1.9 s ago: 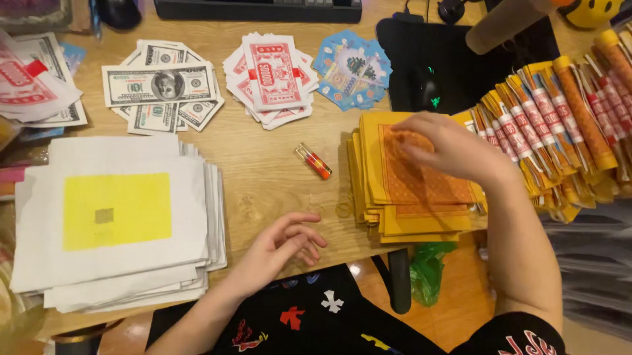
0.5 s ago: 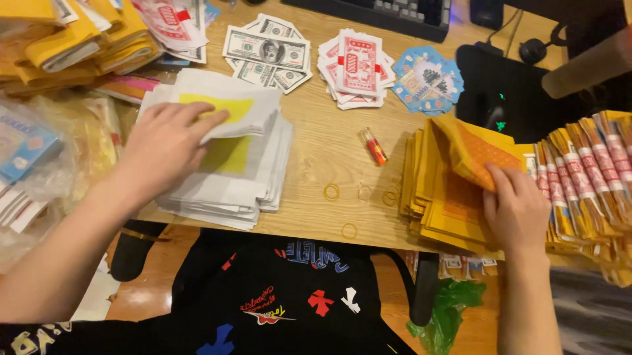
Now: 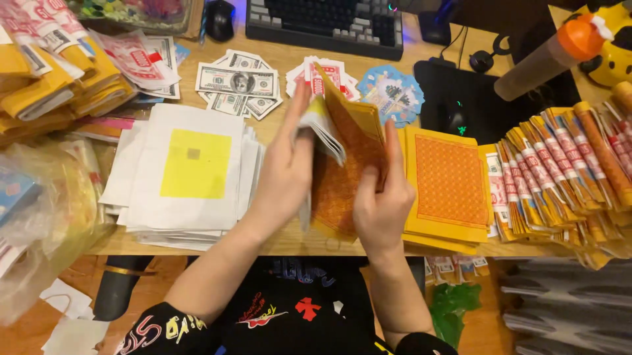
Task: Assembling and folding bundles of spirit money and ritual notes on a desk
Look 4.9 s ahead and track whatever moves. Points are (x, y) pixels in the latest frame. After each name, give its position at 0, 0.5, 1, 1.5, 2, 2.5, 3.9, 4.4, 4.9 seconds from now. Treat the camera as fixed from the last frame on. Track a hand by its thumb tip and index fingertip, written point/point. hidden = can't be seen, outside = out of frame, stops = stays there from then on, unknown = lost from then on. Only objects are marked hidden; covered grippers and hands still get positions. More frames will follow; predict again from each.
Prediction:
orange patterned joss paper: (348, 163) (343, 185) (372, 167) (402, 101) (384, 89) (372, 95) (394, 222) (352, 187) (382, 192)
white joss paper with yellow square: (318, 138) (342, 154) (282, 106) (330, 166) (348, 162) (352, 171) (377, 261) (365, 218) hidden
left hand: (304, 140)/(301, 80) (340, 149)/(347, 130) (272, 66)/(276, 62) (325, 104)/(324, 109) (333, 115)/(331, 123) (340, 128)/(320, 88) (286, 238)/(338, 194) (348, 193)/(341, 164) (241, 99)/(253, 88)
right hand: (377, 170)/(390, 125) (367, 174)/(374, 136) (410, 154)/(415, 125) (386, 153)/(396, 124) (419, 161)/(407, 122) (397, 164)/(409, 135) (444, 186)/(425, 187) (393, 191)/(359, 157) (389, 180)/(382, 160)

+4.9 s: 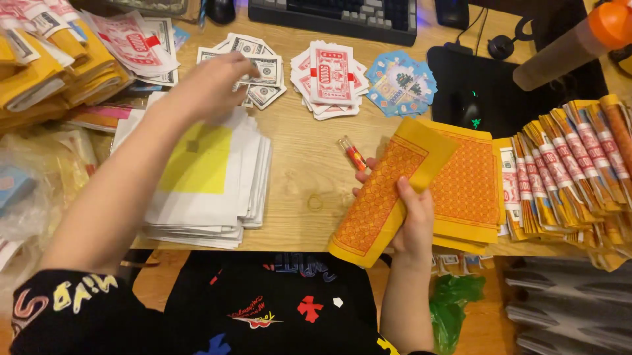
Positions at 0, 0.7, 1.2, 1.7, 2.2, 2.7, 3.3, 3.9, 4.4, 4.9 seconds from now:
orange patterned joss paper: (390, 192) (372, 184) (362, 179) (342, 171) (322, 186) (326, 193) (307, 154) (289, 148) (262, 145) (264, 142)
white joss paper with yellow square: hidden hidden hidden hidden hidden (351, 185) (321, 142) (307, 126) (269, 117) hidden
imitation hundred-dollar notes: (247, 69) (295, 53) (367, 186) (345, 181) (322, 181) (318, 184) (301, 158) (284, 160) (255, 150) (262, 142)
blue ritual notes: (401, 85) (401, 85) (401, 85) (401, 85) (400, 73) (390, 71) (364, 81) (318, 150) (292, 162) (299, 155)
red and white ritual note: (332, 74) (332, 74) (332, 74) (332, 74) (332, 74) (332, 74) (332, 74) (332, 74) (322, 67) (349, 44)
left hand: (242, 89)/(256, 77) (277, 58)/(294, 41) (346, 198)/(368, 188) (333, 181)/(329, 157) (315, 182)/(321, 165) (315, 182)/(327, 169) (294, 162)/(301, 140) (282, 162)/(289, 143) (254, 157)/(259, 138) (257, 153)/(260, 127)
right hand: (398, 180)/(390, 157) (385, 167)/(363, 147) (392, 146)/(349, 135) (343, 163)/(347, 138) (416, 88)/(411, 69) (402, 91)/(395, 73) (370, 103)/(379, 113) (312, 160)/(320, 165) (304, 92)/(325, 58) (353, 44)/(332, 37)

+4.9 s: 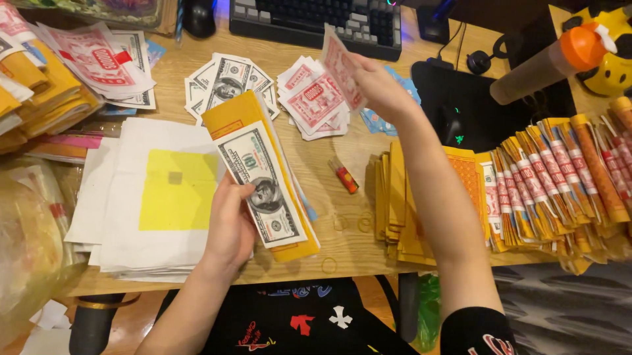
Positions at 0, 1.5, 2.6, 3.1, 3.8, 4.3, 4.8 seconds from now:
orange patterned joss paper: (259, 176) (310, 202) (265, 194) (267, 192) (271, 205) (324, 246) (331, 224)
imitation hundred-dollar notes: (262, 185) (315, 213) (269, 205) (273, 208) (274, 216) (322, 256) (329, 237)
red and white ritual note: (343, 67) (324, 228) (285, 215) (288, 217) (288, 225) (327, 261) (329, 248)
yellow rubber band: hidden hidden hidden hidden (348, 222) (355, 233) (364, 248)
left hand: (252, 189)/(253, 159) (318, 226)/(309, 188) (258, 200)/(263, 175) (260, 202)/(265, 176) (262, 207)/(271, 185) (315, 239)/(326, 226) (320, 242)/(320, 214)
right hand: (349, 71)/(326, 62) (336, 229)/(340, 199) (335, 230)/(343, 207) (327, 237)/(349, 207) (341, 223)/(344, 219) (350, 232)/(345, 239) (346, 263)/(365, 221)

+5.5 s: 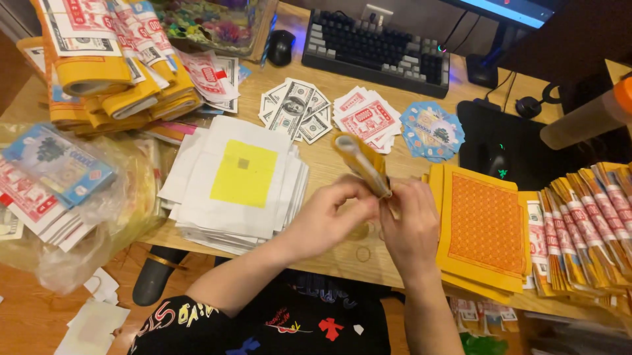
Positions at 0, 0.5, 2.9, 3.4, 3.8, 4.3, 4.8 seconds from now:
orange patterned joss paper: (365, 170) (418, 167) hidden hidden hidden hidden hidden
imitation hundred-dollar notes: (385, 199) (402, 185) hidden hidden hidden hidden hidden
red and white ritual note: (382, 208) (395, 191) hidden hidden hidden hidden hidden
white joss paper with yellow square: (243, 174) (243, 174) (243, 174) (243, 174) (243, 173) (276, 197) (343, 196)
orange patterned joss paper: (482, 225) (482, 225) (482, 225) (482, 225) (482, 225) (488, 221) (405, 211)
left hand: (377, 202)/(375, 210) (317, 156)/(331, 137) (207, 68)/(203, 66) (224, 183)/(199, 149) (217, 172)/(203, 132) (252, 190)/(262, 171) (366, 183)/(377, 188)
right hand: (383, 190)/(387, 187) (419, 184)/(438, 170) (443, 226)/(431, 224) (559, 247)/(548, 247) (508, 221)/(523, 225) (529, 223)/(542, 222) (453, 209)/(468, 193)

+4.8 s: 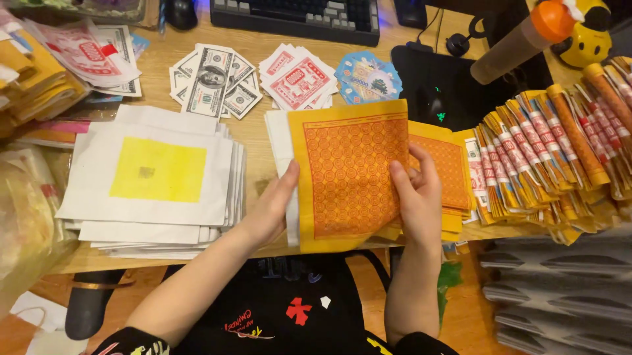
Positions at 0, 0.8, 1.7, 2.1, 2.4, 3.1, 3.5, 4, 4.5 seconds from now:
white joss paper with yellow square: (284, 173) (340, 175) (350, 233) (344, 187) (331, 196) (364, 228) (350, 146) hidden hidden
orange patterned joss paper: (351, 176) (398, 138) (363, 198) (344, 112) (330, 128) (331, 223) (318, 177) (348, 168) (344, 167)
imitation hundred-dollar notes: (209, 81) (209, 81) (209, 81) (209, 81) (209, 81) (209, 81) (209, 81) (214, 68) (210, 74)
left hand: (301, 157)/(318, 157) (328, 242)/(358, 179) (294, 210)/(312, 192) (293, 167)/(298, 153) (295, 172)/(284, 169) (335, 203)/(333, 192) (308, 166)/(309, 155) (236, 77)/(212, 74) (210, 73)/(207, 62)
right hand: (396, 165)/(409, 146) (419, 178)/(395, 156) (418, 201)/(398, 188) (399, 166)/(395, 142) (386, 185)/(380, 157) (364, 147)/(339, 124) (315, 169)/(311, 157) (353, 163)/(341, 150) (349, 162)/(335, 150)

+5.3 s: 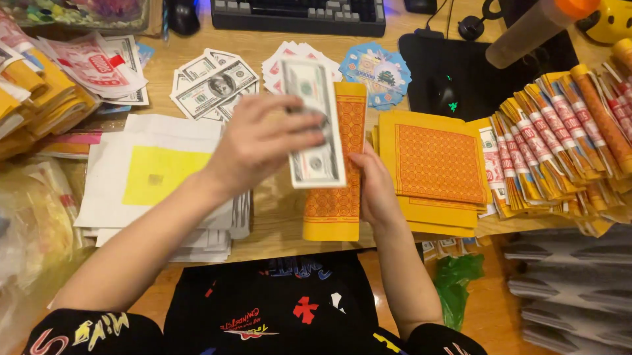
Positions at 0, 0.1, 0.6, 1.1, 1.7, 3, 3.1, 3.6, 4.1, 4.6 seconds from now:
white joss paper with yellow square: hidden hidden hidden hidden (303, 123) (272, 127) (273, 129) (259, 115) hidden hidden
orange patterned joss paper: (338, 173) (330, 168) (330, 164) (304, 175) (286, 167) (265, 170) (266, 169) (256, 163) (273, 166) (289, 178)
imitation hundred-dollar notes: (313, 123) (327, 157) (327, 169) (300, 170) (279, 164) (251, 170) (250, 169) (245, 163) (265, 166) (281, 176)
blue ritual notes: (376, 75) (376, 75) (376, 75) (372, 68) (365, 67) (293, 215) (293, 212) (294, 198) hidden hidden
red and white ritual note: (314, 57) (314, 57) (314, 57) (314, 57) (314, 57) (299, 78) (297, 75) (311, 30) (312, 159) (319, 182)
left hand: (315, 143)/(320, 136) (320, 174)/(334, 176) (293, 180)/(282, 136) (294, 182)/(299, 160) (275, 173)/(283, 151) (252, 172)/(260, 153) (252, 172)/(260, 154) (242, 173)/(248, 154) (263, 170)/(264, 142) (283, 165)/(282, 150)
right hand: (351, 157)/(340, 140) (349, 155)/(339, 131) (339, 157)/(346, 127) (382, 63)/(381, 67) (389, 59)/(386, 58) (328, 101)/(302, 66) (322, 95)/(299, 68) (326, 57)/(319, 57) (330, 150)/(305, 118) (327, 169)/(304, 163)

